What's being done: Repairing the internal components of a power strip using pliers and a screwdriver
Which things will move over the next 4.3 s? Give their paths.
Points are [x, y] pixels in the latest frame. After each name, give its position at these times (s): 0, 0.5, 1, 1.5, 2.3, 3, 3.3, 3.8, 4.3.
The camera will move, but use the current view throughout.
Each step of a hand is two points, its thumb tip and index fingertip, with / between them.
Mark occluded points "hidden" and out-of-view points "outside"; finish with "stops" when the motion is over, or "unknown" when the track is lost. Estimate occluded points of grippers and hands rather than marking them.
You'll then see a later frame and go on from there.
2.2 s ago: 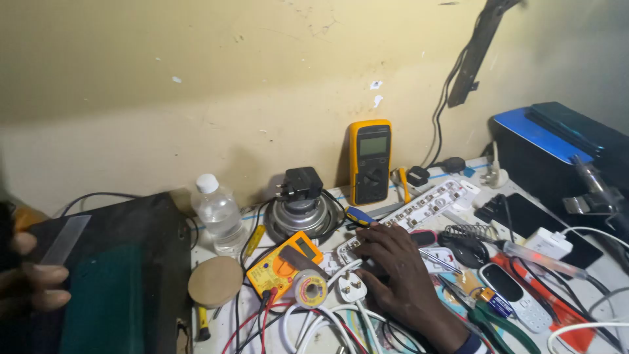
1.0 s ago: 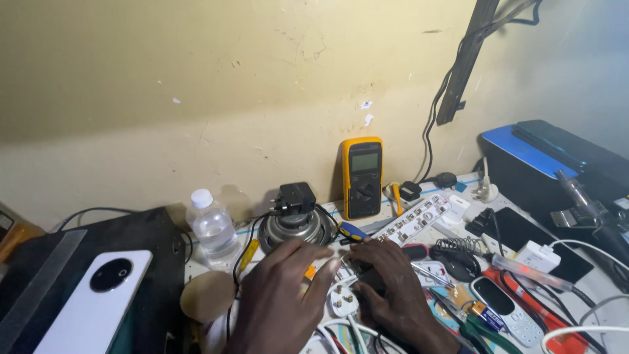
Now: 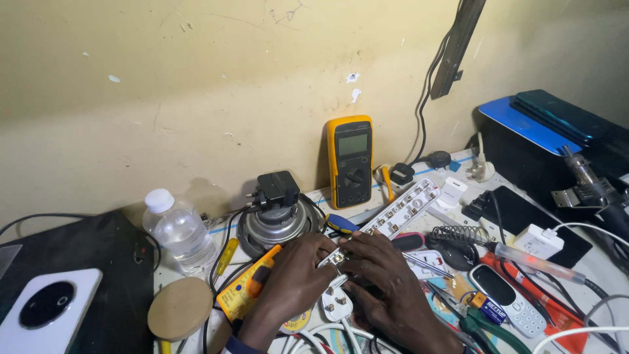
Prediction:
left hand: [331, 267]/[335, 251] [332, 267]/[338, 255] [328, 275]/[342, 252] [318, 277]/[341, 255] [325, 285]/[345, 255] [324, 286]/[346, 258] [322, 288]/[342, 255] [329, 282]/[342, 256] [327, 280]/[341, 263]
right hand: [343, 284]/[337, 265] [346, 284]/[339, 268] [347, 284]/[344, 277] [343, 281]/[339, 271] [350, 278]/[344, 259] [349, 282]/[348, 267] [345, 280]/[341, 268] stops

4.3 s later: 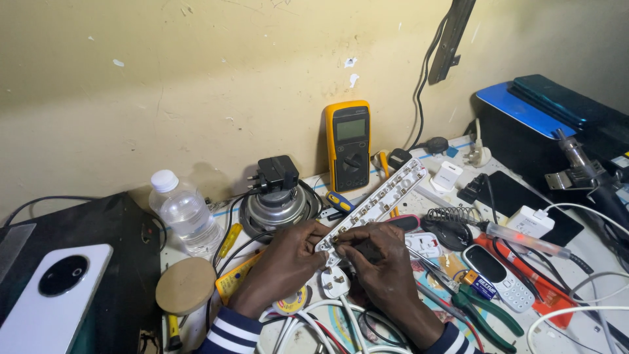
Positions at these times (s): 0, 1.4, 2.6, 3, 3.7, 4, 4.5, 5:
green-handled needle-nose pliers: [463, 295] [463, 295] [463, 295] [463, 295] [466, 299] [465, 294] [484, 287] [352, 299]
left hand: [325, 254]/[339, 239] [324, 256]/[341, 233] [330, 248]/[339, 236] [323, 246]/[331, 234] [330, 251]/[337, 241] [324, 254]/[337, 235] [329, 250]/[335, 222] [328, 239]/[333, 228]
right hand: [339, 249]/[339, 240] [342, 257]/[338, 252] [340, 257]/[342, 252] [343, 262]/[343, 259] [457, 312]/[477, 305] [468, 308]/[472, 306] [506, 306]/[502, 302] [355, 306]/[366, 326]

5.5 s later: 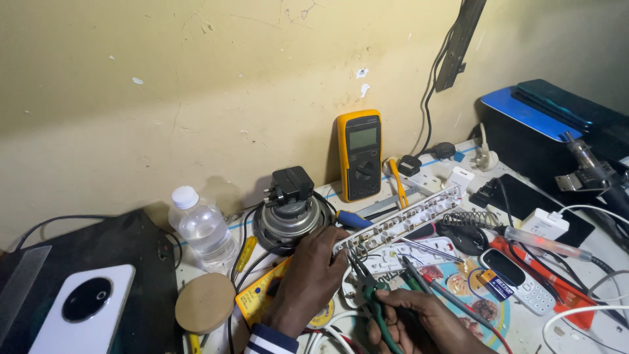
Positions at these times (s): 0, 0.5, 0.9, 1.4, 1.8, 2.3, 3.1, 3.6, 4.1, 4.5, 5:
green-handled needle-nose pliers: [374, 289] [376, 288] [380, 285] [376, 283] [381, 283] [387, 284] [382, 284] [381, 277] [413, 277] [459, 303] [463, 306]
left hand: [343, 251]/[351, 240] [345, 251]/[357, 249] [341, 255]/[347, 257] [342, 253]/[341, 265] [340, 255]/[353, 253] [342, 252]/[353, 242] [342, 257]/[343, 264] [341, 255]/[349, 259] [337, 254]/[340, 245] [342, 254]/[352, 241] [346, 260]/[353, 258]
right hand: [375, 293]/[371, 335] [370, 292]/[391, 314] [374, 296]/[390, 312] [393, 300]/[392, 293] [388, 300]/[403, 299] [380, 288]/[397, 314] [378, 299]/[398, 309] [398, 302]/[400, 281] [416, 292]/[437, 303] [456, 319]/[481, 319] [457, 312]/[475, 309]

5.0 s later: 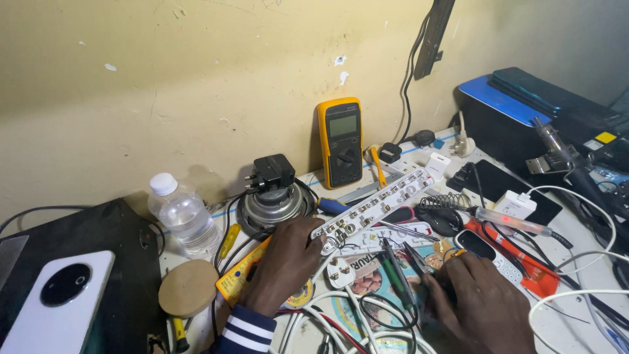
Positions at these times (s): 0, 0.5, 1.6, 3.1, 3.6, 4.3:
green-handled needle-nose pliers: [429, 276] [432, 275] [439, 294] stops
left hand: [322, 238]/[329, 237] [320, 234]/[324, 220] [310, 249]/[328, 232] [319, 251]/[321, 237] [319, 254]/[316, 244] [317, 256]/[326, 250]
right hand: [426, 284]/[443, 281] [432, 290]/[419, 267] [331, 249]/[328, 239] [332, 245]/[331, 244] [413, 270]/[410, 265] [395, 255]/[402, 262]

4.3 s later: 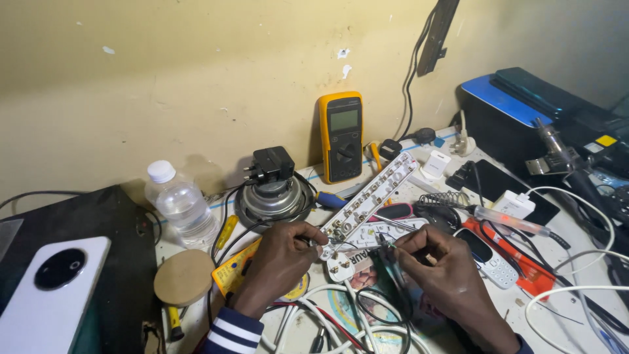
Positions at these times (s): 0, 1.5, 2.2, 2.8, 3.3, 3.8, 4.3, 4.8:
left hand: [318, 251]/[327, 246] [313, 249]/[312, 238] [320, 248]/[313, 237] [319, 248]/[311, 236] [321, 248]/[311, 237] [327, 251]/[311, 238] [324, 251]/[313, 237] [320, 252]/[328, 232]
right hand: [397, 253]/[403, 260] [333, 243]/[323, 238] [326, 248]/[321, 242] [325, 246]/[323, 241] [324, 245]/[321, 242] [323, 247]/[321, 241] [325, 245]/[324, 242] [327, 244]/[325, 247]

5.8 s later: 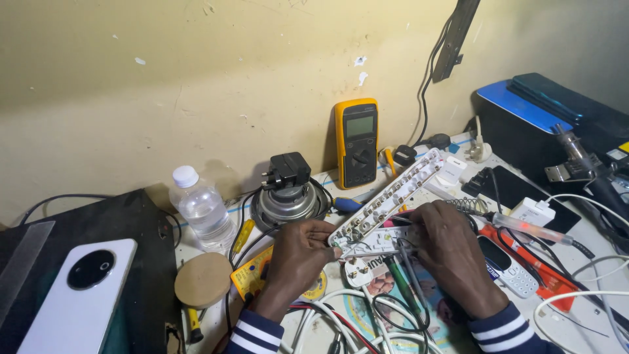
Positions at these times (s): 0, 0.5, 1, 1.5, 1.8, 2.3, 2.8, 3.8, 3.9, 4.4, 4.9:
opened white power strip with metal contacts: [387, 199] [380, 199] [372, 202] stops
blue and yellow screwdriver: [357, 208] [439, 228] [479, 210] [418, 241] [415, 245] [403, 236] [398, 231] [470, 232] [473, 242] [441, 289] [432, 292]
left hand: [340, 254]/[340, 233] [340, 251]/[339, 234] [338, 252]/[339, 237] [335, 252]/[337, 238] [335, 252]/[337, 237] [326, 254]/[337, 239] [331, 255]/[342, 241] [340, 252]/[342, 239] [339, 253]/[341, 245] stops
right hand: [420, 241]/[411, 220] [488, 260]/[475, 249] [426, 241]/[440, 223] [382, 240]/[384, 239] [377, 244]/[377, 242] [362, 243]/[362, 237] [358, 245]/[356, 241] [439, 237]/[454, 212] [481, 238]/[462, 233] [441, 299]/[456, 291] [429, 298]/[457, 297]

